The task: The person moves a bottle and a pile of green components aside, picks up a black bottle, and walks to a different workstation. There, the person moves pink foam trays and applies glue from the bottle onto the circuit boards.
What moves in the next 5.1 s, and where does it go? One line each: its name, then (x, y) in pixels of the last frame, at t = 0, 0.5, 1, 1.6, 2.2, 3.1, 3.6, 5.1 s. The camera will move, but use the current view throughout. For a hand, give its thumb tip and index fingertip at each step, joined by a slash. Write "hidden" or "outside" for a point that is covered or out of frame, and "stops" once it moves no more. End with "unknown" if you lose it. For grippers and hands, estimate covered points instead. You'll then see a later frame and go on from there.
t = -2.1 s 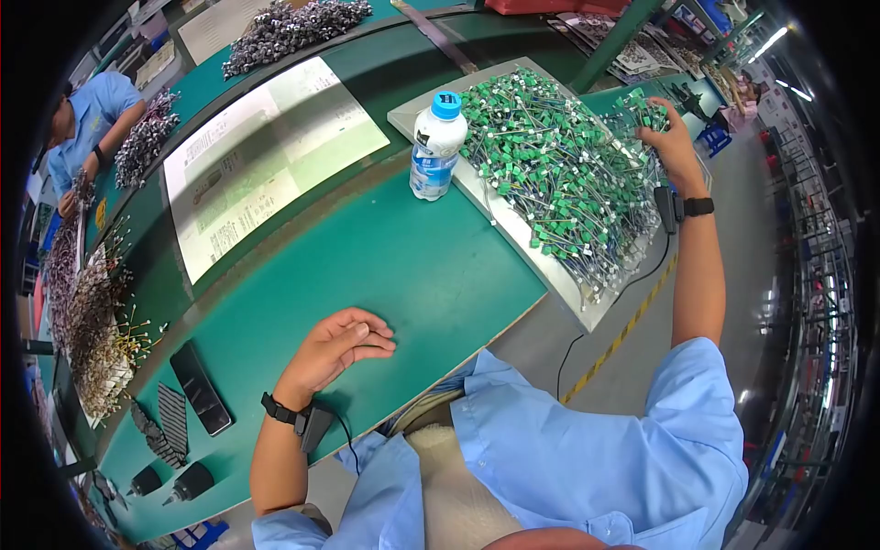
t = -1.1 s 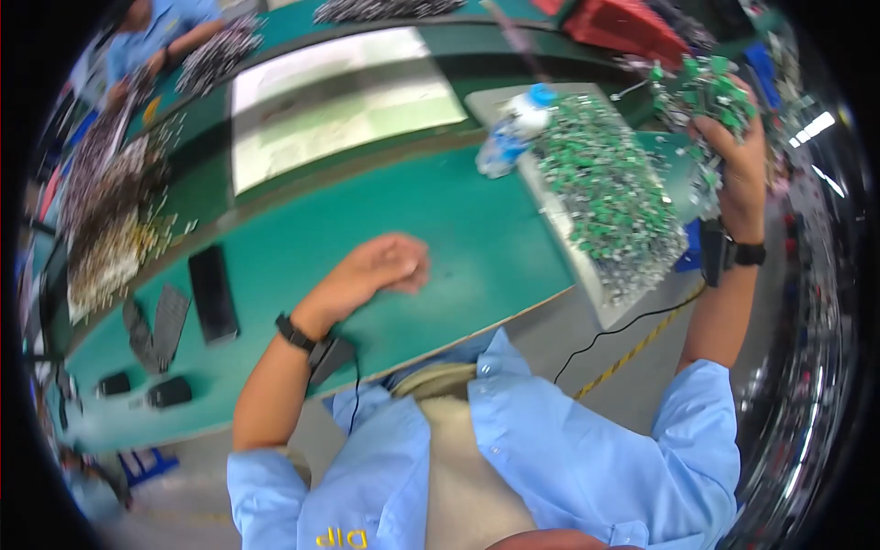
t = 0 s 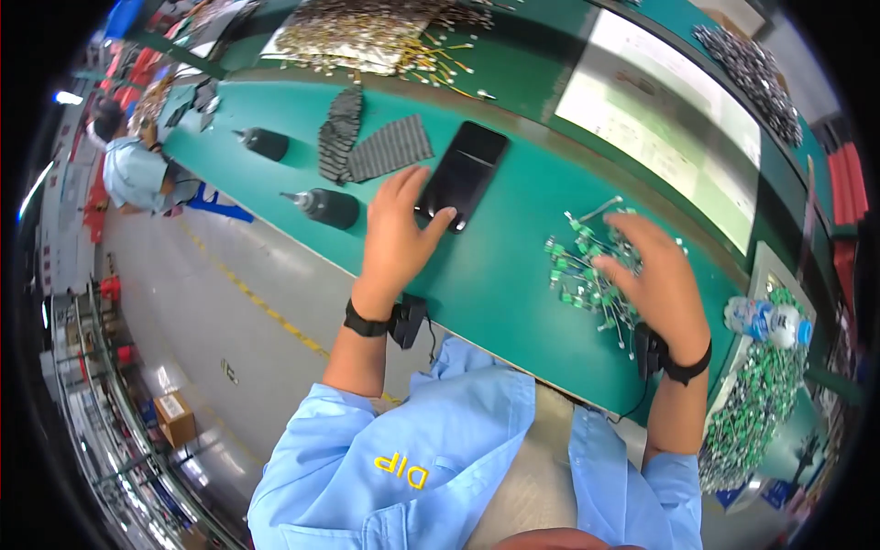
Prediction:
black glue bottle: (330, 208) (329, 201) (596, 308) (598, 332) (472, 325) (492, 304) (126, 378) (80, 237)
gray striped cloth: (366, 143) (366, 143) (366, 143) (371, 143) (376, 290) (376, 215) (78, 280) hidden
left hand: (438, 212)/(422, 169) (356, 209)/(335, 194) (579, 346)/(594, 282) (339, 145)/(333, 140) (409, 294)/(394, 285) (332, 190)/(322, 191) (220, 398)/(227, 394) (122, 284)/(124, 285)
right hand: (608, 264)/(621, 218) (648, 316)/(651, 307) (586, 314)/(618, 269) (577, 349)/(595, 299) (459, 352)/(465, 287) (473, 326)/(487, 272) (119, 384)/(131, 365) (79, 237)/(82, 235)

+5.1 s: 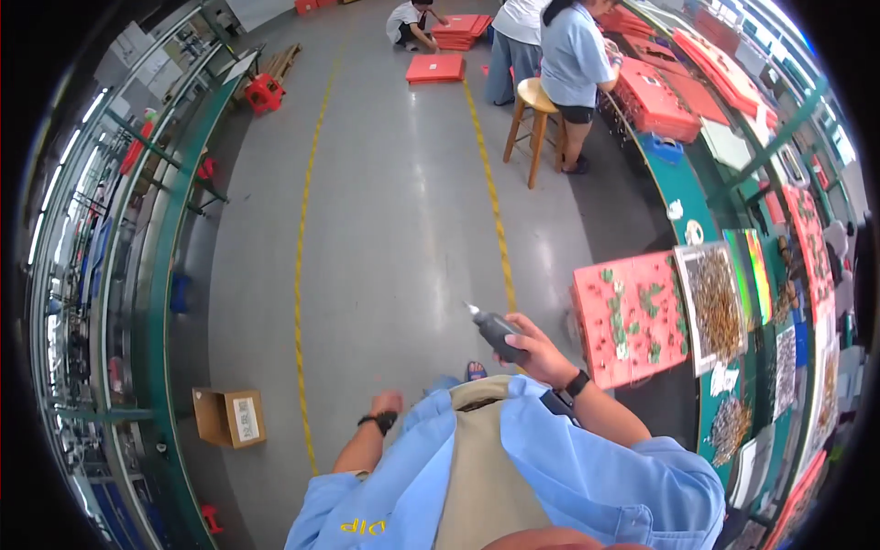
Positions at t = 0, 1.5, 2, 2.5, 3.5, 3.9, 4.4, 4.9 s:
black glue bottle: (500, 335) outside outside outside outside outside outside (500, 7)
left hand: (398, 401)/(395, 401) (423, 39)/(421, 41) (415, 28)/(413, 30) (441, 9)/(441, 10) outside/(490, 1) (479, 11)/(478, 13) (483, 16)/(481, 16) (477, 38)/(479, 40)
right hand: (507, 343)/(503, 325) outside outside outside outside outside outside (509, 9)/(505, 11)

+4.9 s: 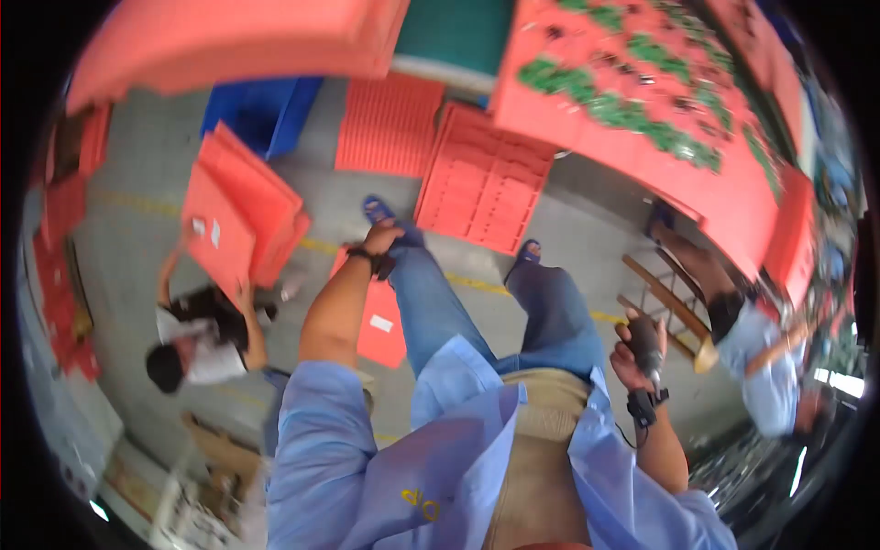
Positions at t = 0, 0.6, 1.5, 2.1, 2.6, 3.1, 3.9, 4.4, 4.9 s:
black glue bottle: (645, 345) (604, 240) (608, 274) (671, 321) (722, 238) (744, 195) (731, 197) (746, 209) (749, 218)
red plastic tray: (484, 179) (494, 195) (404, 157) (370, 176) (370, 176) (370, 176) hidden hidden hidden
light blue plastic stool: (533, 131) (533, 131) (533, 131) (542, 185) (522, 247) hidden hidden hidden hidden
left hand: (406, 234)/(403, 225) (453, 228)/(446, 221) (440, 159)/(436, 150) (514, 188)/(519, 185) (462, 195)/(451, 180) (507, 186)/(506, 172) (420, 313)/(414, 307) (637, 231)/(644, 226) (688, 201)/(701, 179)
right hand: (662, 316)/(631, 309) (610, 219)/(586, 219) (619, 257)/(601, 252) (683, 315)/(676, 296) (733, 216)/(715, 194) (759, 194)/(729, 163) (744, 194)/(725, 167) (761, 216)/(744, 178) (765, 230)/(750, 201)

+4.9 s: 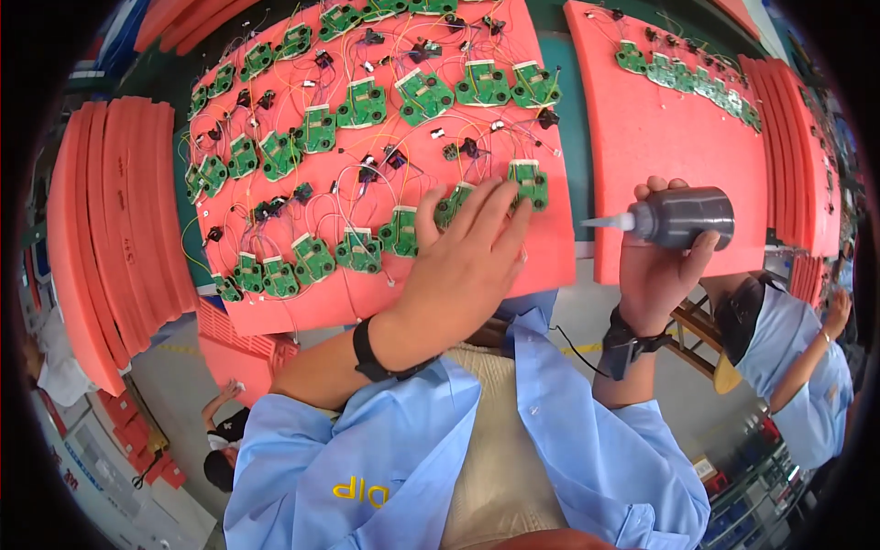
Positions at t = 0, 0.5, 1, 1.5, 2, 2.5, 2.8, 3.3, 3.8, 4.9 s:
black glue bottle: (681, 219) (629, 230) (600, 223) (583, 215) (585, 238) (582, 243) (578, 240) (578, 239) (573, 236) (581, 229)
left hand: (515, 265)/(525, 213) (518, 267)/(524, 219) (521, 261)/(523, 236) (520, 252)/(525, 238) (520, 254)/(524, 243) (512, 252)/(523, 237) (514, 252)/(525, 236) unknown
right hand: (719, 233)/(677, 176) (642, 321)/(664, 184) (608, 319)/(630, 166) (564, 317)/(601, 163) (561, 326)/(613, 189) (541, 343)/(604, 194) (538, 336)/(599, 190) (539, 334)/(601, 192) (533, 328)/(593, 189) (553, 314)/(607, 185)

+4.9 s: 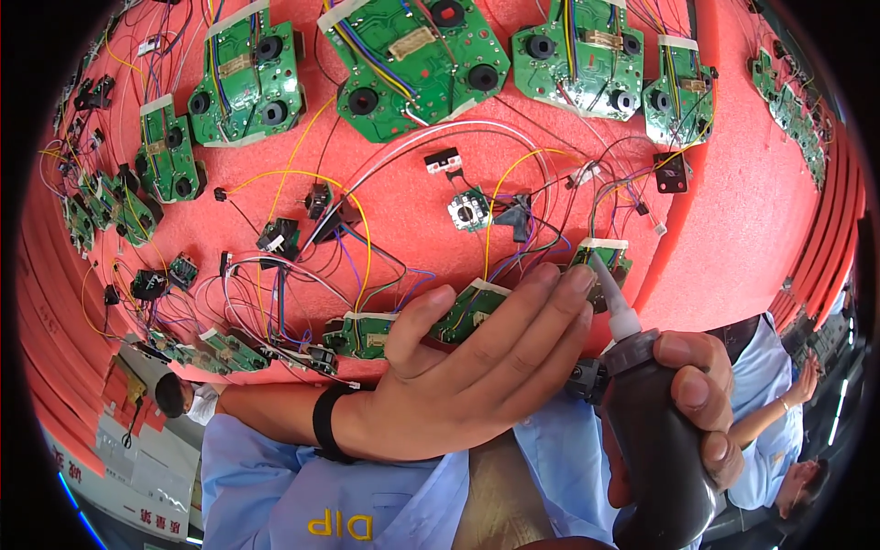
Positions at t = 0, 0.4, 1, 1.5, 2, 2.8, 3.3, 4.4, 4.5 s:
black glue bottle: (657, 437) (658, 433) (768, 338) (757, 279) (740, 371) (684, 410) (685, 410) (678, 445) (668, 449)
left hand: (543, 348)/(557, 323) (538, 345)/(553, 321) (532, 346)/(553, 309) (529, 348)/(561, 301) (534, 346)/(564, 304) (547, 347)/(563, 311) (542, 343)/(566, 310) (504, 368)/(533, 334) (500, 367)/(529, 335)
right hand: (576, 510)/(727, 466) (586, 511)/(730, 452) (782, 435)/(803, 292) (789, 327)/(774, 222) (720, 468)/(797, 338) (615, 489)/(738, 428) (617, 486)/(737, 430) (615, 510)/(731, 462) (612, 516)/(727, 468)

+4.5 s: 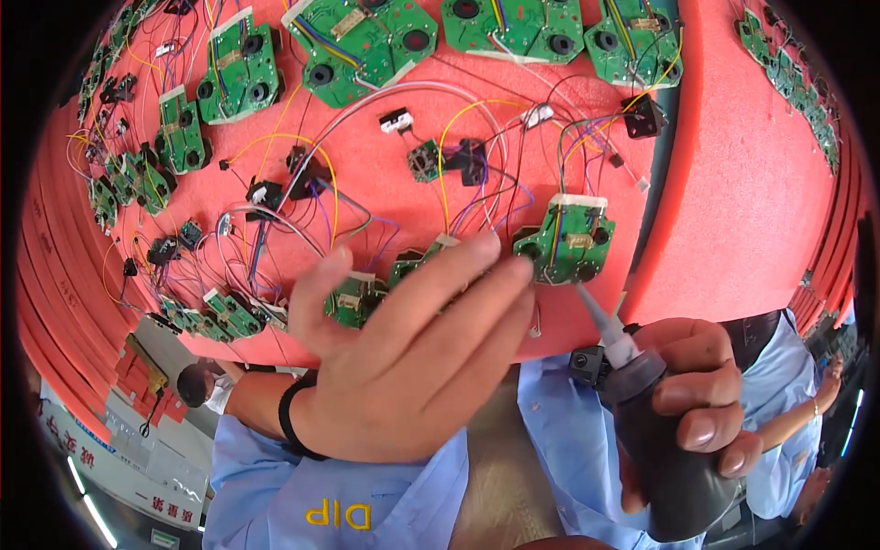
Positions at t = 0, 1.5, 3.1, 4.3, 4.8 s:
black glue bottle: (665, 443) (640, 436) (641, 440) (641, 435) (693, 465)
left hand: (484, 342)/(510, 306) (476, 316)/(507, 277) unknown
right hand: (600, 517)/(732, 467) (574, 497)/(689, 459) (575, 504)/(699, 461) (571, 484)/(708, 453) (635, 526)/(762, 460)

